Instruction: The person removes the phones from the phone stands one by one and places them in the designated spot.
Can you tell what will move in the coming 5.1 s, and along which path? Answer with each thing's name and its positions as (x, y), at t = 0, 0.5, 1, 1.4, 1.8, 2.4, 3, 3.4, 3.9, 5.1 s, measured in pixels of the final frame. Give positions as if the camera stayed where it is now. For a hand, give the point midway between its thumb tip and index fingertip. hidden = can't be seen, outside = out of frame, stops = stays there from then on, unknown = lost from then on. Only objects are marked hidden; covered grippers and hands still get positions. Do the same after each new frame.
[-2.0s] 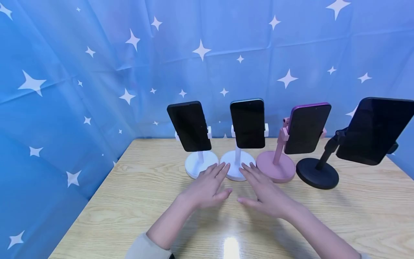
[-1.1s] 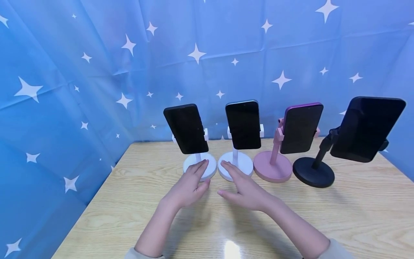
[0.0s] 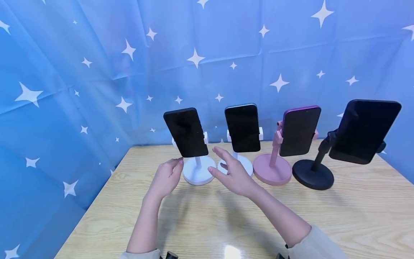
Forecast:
black smartphone: (186, 132) (186, 132) (186, 132) (186, 133) (187, 134) (187, 136) (188, 141) (192, 147) (200, 157) (238, 174)
white phone stand: (198, 161) (198, 161) (198, 161) (198, 162) (198, 162) (198, 163) (199, 168) (201, 176) (207, 187) (234, 206)
left hand: (189, 162) (177, 144) (180, 139) (181, 140) (182, 141) (182, 142) (183, 147) (185, 154) (192, 166) (224, 187)
right hand: (216, 157) (213, 147) (210, 137) (208, 135) (209, 137) (209, 140) (211, 147) (215, 153) (225, 163) (263, 180)

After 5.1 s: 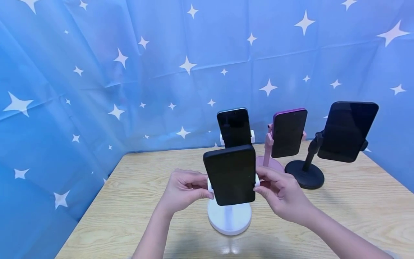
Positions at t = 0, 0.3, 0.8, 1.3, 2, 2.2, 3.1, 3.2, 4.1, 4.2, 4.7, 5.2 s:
black smartphone: (232, 176) (243, 178) (256, 183) (257, 184) (258, 184) (258, 184) (257, 184) stops
white phone stand: (229, 207) (237, 210) (245, 212) (246, 212) (244, 212) stops
left hand: (219, 189) (229, 191) (239, 195) (239, 195) (239, 196) (239, 195) (250, 181) (251, 183) (252, 189) stops
right hand: (256, 181) (267, 183) (279, 189) (281, 191) (281, 190) (281, 190) (273, 176) (263, 177) (243, 164) stops

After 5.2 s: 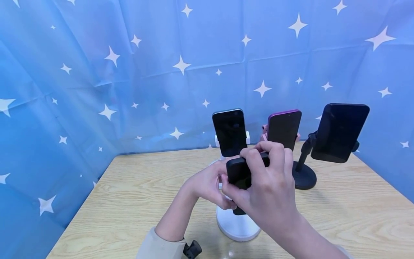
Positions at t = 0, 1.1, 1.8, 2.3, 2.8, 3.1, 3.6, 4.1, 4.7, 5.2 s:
black smartphone: (252, 184) (253, 187) (254, 193) (253, 199) (251, 202) (253, 206) (275, 211) (293, 217) (295, 231) (293, 239)
white phone stand: (238, 214) (238, 214) (237, 212) (237, 211) (238, 210) (237, 210) (237, 206) (213, 193) (191, 175) (187, 166)
left hand: (248, 192) (250, 199) (246, 199) (248, 196) (255, 189) (255, 187) (249, 183) (223, 170) (198, 152) (194, 142)
right hand: (240, 165) (240, 168) (251, 181) (257, 183) (251, 186) (246, 187) (275, 186) (274, 181) (276, 198) (275, 212)

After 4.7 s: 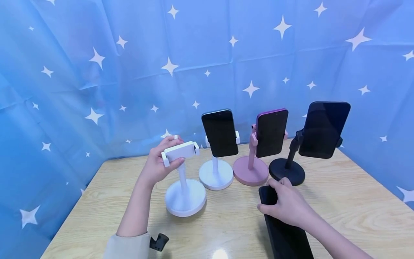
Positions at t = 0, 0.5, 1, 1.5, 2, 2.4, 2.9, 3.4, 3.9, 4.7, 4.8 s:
black smartphone: (285, 227) (284, 234) (282, 234) (281, 234) (278, 232) stops
white phone stand: (182, 177) (178, 168) (177, 164) stops
left hand: (189, 154) (184, 143) (185, 139) (183, 139) (181, 143) (180, 144) (178, 144) (178, 143) stops
right hand: (267, 196) (266, 209) (265, 208) (264, 209) (263, 207) stops

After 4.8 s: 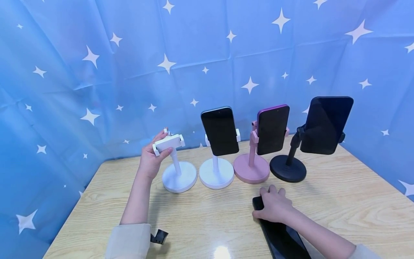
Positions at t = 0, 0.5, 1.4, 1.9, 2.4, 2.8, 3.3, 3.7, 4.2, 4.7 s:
left hand: (174, 142) (174, 142) (180, 159) (198, 165) (206, 155) (209, 146) (214, 138) stops
right hand: (263, 205) (263, 205) (260, 204) (248, 188) (246, 159) (245, 143) (243, 135) (242, 133) (241, 134) (242, 138)

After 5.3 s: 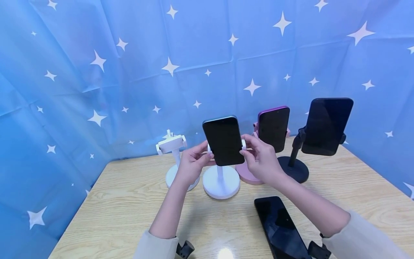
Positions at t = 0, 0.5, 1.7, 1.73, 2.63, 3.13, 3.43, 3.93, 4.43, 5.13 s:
smartphone with light blue edges: (224, 141) (226, 156) (238, 175) (238, 175) stops
white phone stand: (220, 172) (222, 187) (226, 205) stops
left hand: (219, 146) (220, 162) (230, 184) (230, 184) (229, 181) (233, 178) (236, 179) (235, 185) (231, 184) (232, 185)
right hand: (246, 146) (249, 161) (263, 181) stops

